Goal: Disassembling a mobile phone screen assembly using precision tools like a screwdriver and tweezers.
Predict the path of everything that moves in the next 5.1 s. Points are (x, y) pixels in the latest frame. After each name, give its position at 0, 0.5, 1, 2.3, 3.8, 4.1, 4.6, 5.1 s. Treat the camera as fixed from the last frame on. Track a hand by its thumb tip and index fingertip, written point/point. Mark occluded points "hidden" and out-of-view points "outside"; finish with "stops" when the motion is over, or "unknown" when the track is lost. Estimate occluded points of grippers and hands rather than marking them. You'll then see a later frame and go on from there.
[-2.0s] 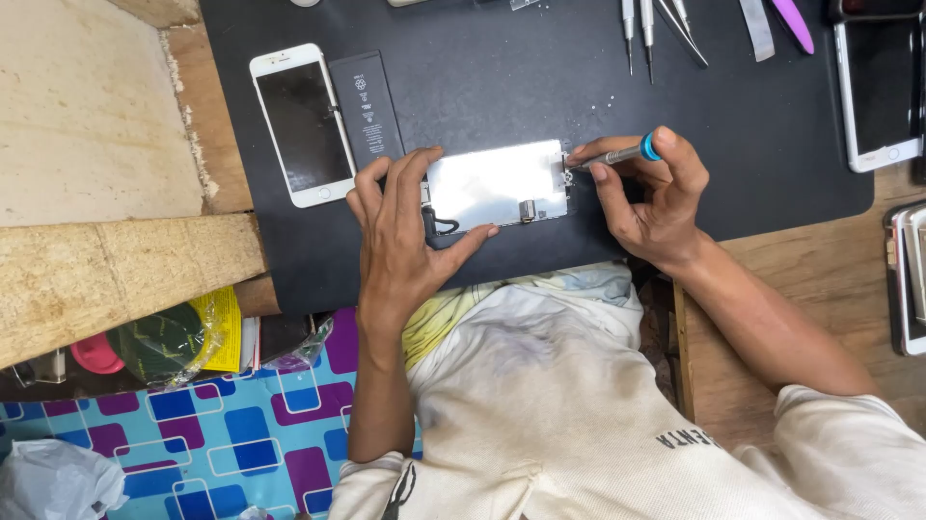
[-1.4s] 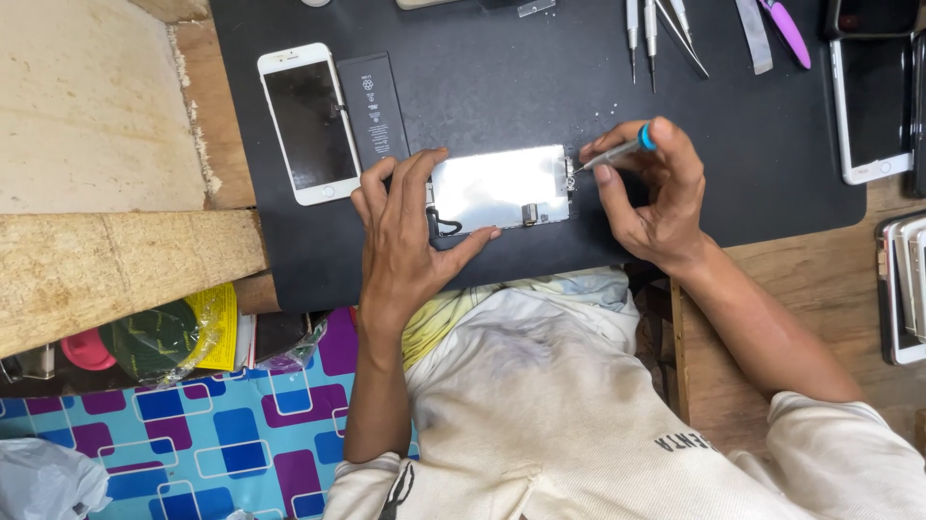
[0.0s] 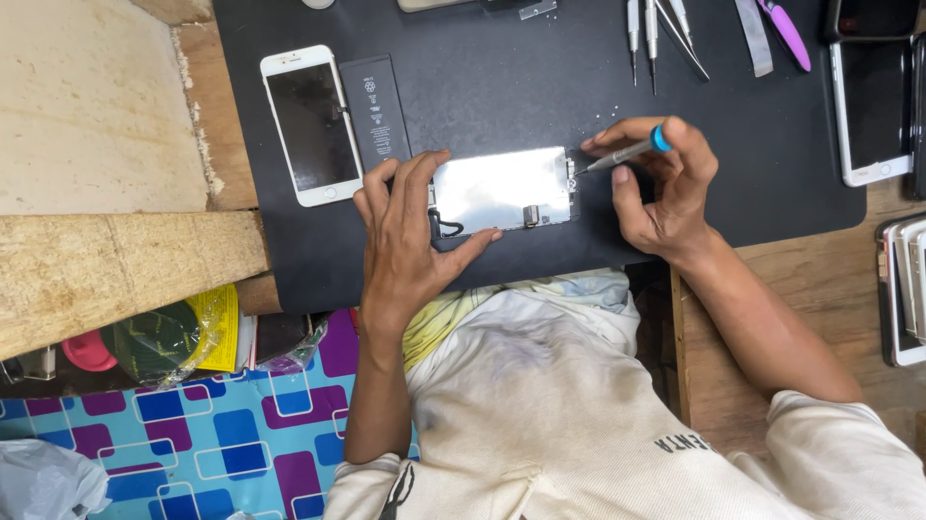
blue-capped precision screwdriver: (628, 152) (626, 155) (690, 100) (708, 48) (613, 170) (618, 157) (617, 170) (616, 170)
right hand: (616, 168)/(671, 125) (594, 171)/(667, 133) (648, 117)/(804, 53) (654, 65)/(676, 38) (582, 181)/(648, 145) (599, 174)/(656, 128) (605, 183)/(653, 150) (619, 170)/(655, 149)

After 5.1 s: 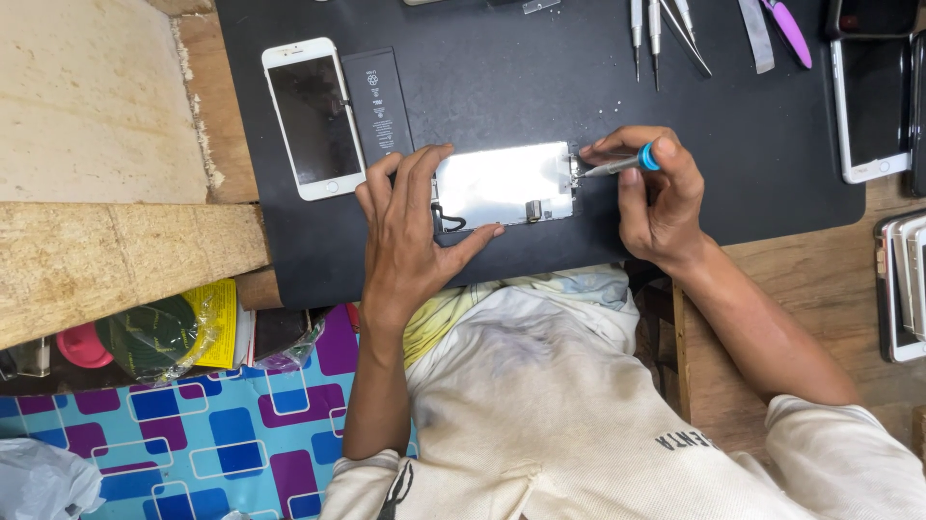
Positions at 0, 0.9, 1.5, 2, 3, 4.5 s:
blue-capped precision screwdriver: (619, 165) (654, 146) (678, 45) (663, 65) (683, 19) (702, 15)
right hand: (621, 165)/(659, 142) (613, 155)/(716, 115) (640, 60)/(663, 34) (633, 71)/(644, 53) (642, 31)/(665, 12) (658, 24)/(682, 9)

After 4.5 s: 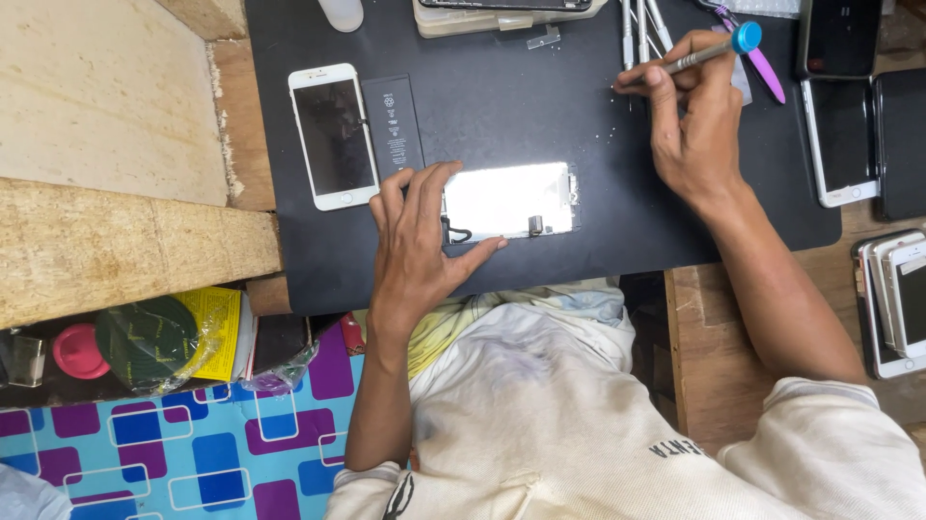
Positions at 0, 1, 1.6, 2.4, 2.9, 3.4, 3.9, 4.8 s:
blue-capped precision screwdriver: (692, 59) (690, 61) (693, 53) (684, 63) (707, 61) (651, 168) (628, 184) (614, 192)
right hand: (653, 66)/(674, 54) (653, 66)/(673, 57) (654, 61)/(677, 50) (645, 73)/(665, 61) (669, 67)/(692, 55) (610, 187)/(720, 141) (600, 198)/(667, 165) (595, 200)/(653, 177)

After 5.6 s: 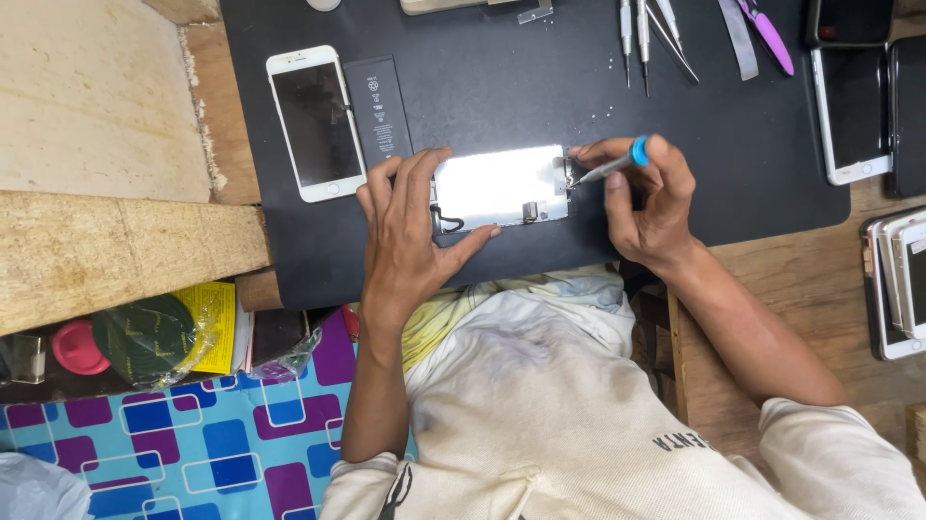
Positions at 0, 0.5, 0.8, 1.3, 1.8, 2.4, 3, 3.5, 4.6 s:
blue-capped precision screwdriver: (608, 168) (611, 169) (645, 144) (685, 56) (652, 71) (684, 91) (600, 167) (625, 145) (669, 3)
small metal bracket: hidden hidden hidden hidden hidden hidden (569, 170) (576, 172) (598, 57)
right hand: (607, 172)/(649, 142) (581, 188)/(654, 149) (610, 159)/(706, 114) (646, 71)/(667, 49) (631, 77)/(639, 59) (670, 116)/(650, 107) (574, 191)/(569, 153) (588, 186)/(590, 174) (632, 43)/(633, 30)

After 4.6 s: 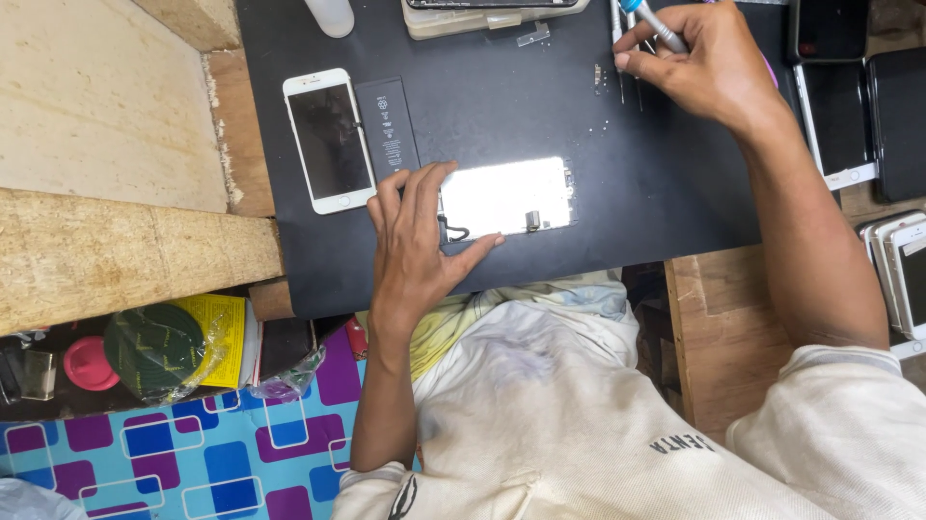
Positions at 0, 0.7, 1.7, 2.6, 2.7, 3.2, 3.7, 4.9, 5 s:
phone screen assembly with silver backplate: (502, 198) (502, 198) (502, 198) (493, 204) (498, 203) (526, 188) (502, 158) (497, 168) (501, 167)
blue-capped precision screwdriver: (658, 29) (624, 62) (589, 140) (556, 178) (557, 173) (584, 190) (585, 142) (680, 41) (680, 41)
left hand: (502, 241)/(455, 166) (501, 241)/(455, 166) (501, 243)/(453, 166) (471, 256)/(419, 208) (471, 256)/(422, 211) (492, 260)/(447, 217) (518, 261)/(463, 198) (510, 247)/(467, 181) (507, 247)/(471, 182)
right hand: (625, 64)/(626, 53) (598, 95)/(608, 56) (586, 155)/(600, 166) (557, 240)/(564, 188) (561, 242)/(559, 177) (553, 253)/(595, 211) (563, 173)/(575, 175) (544, 224)/(545, 192) (547, 227)/(549, 192)

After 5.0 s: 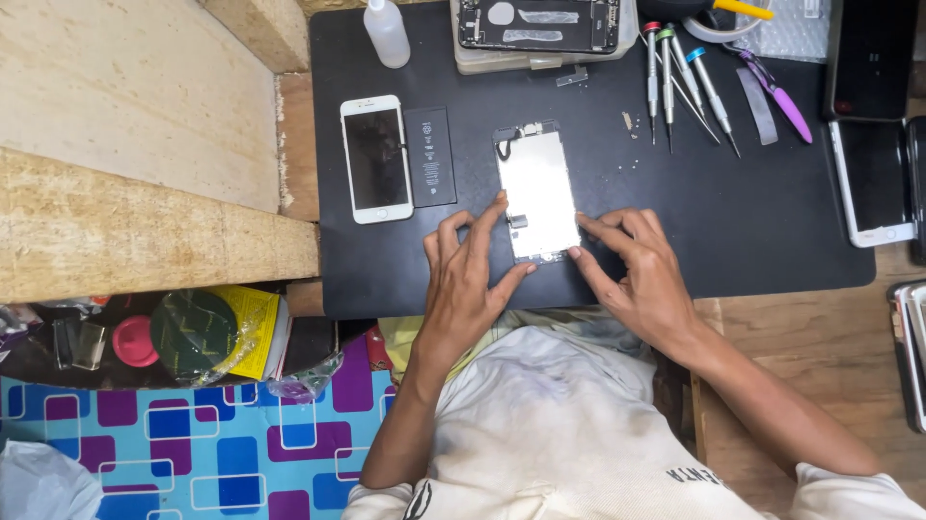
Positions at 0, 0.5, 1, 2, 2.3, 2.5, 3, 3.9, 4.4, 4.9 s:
red-capped precision screwdriver: (653, 81) (653, 81) (651, 50) (707, 68) (619, 95) (604, 91) (597, 100) (578, 99) stops
right hand: (574, 252)/(578, 219) (663, 93)/(669, 83) (653, 74)/(666, 76) (697, 92)/(687, 78) (600, 120)/(612, 99) (582, 114)/(638, 48) (572, 127)/(629, 72) (572, 130)/(611, 65) (594, 124)/(604, 74) (567, 138)/(604, 73)

